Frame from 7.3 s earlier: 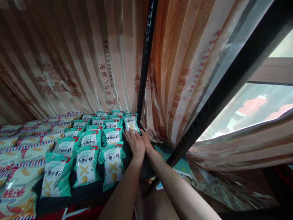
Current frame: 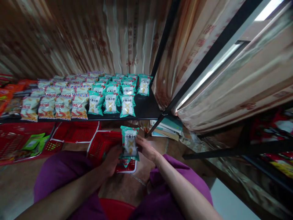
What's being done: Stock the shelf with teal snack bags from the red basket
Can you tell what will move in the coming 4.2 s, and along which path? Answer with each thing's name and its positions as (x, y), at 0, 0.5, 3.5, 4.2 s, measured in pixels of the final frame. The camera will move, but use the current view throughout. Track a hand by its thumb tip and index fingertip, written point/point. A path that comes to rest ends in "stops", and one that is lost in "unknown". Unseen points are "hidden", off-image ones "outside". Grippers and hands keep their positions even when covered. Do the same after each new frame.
teal snack bag: (130, 144) (127, 144) (126, 136) (123, 139)
right hand: (134, 140)/(130, 137) (130, 139)/(127, 138) (130, 141)/(132, 139) (129, 145)/(129, 142)

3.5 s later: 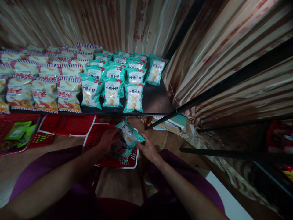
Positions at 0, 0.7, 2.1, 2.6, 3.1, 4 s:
teal snack bag: (129, 135) (126, 139) (122, 140) (122, 140) (124, 142) (123, 145)
right hand: (134, 142)/(137, 138) (133, 146)/(133, 141) (134, 143)/(134, 140) (132, 145)/(131, 147) stops

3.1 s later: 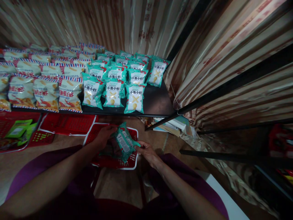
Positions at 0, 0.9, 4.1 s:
right hand: (134, 146)/(134, 147) (134, 147)/(133, 146) (134, 145)/(132, 140)

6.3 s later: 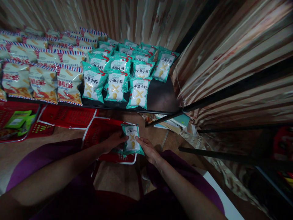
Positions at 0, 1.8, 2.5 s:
teal snack bag: (132, 139) (157, 129) (174, 76)
left hand: (130, 138)/(129, 138) (147, 136)/(144, 124) (169, 88)/(162, 80)
right hand: (136, 137)/(132, 139) (167, 135)/(158, 128) (177, 81)/(171, 81)

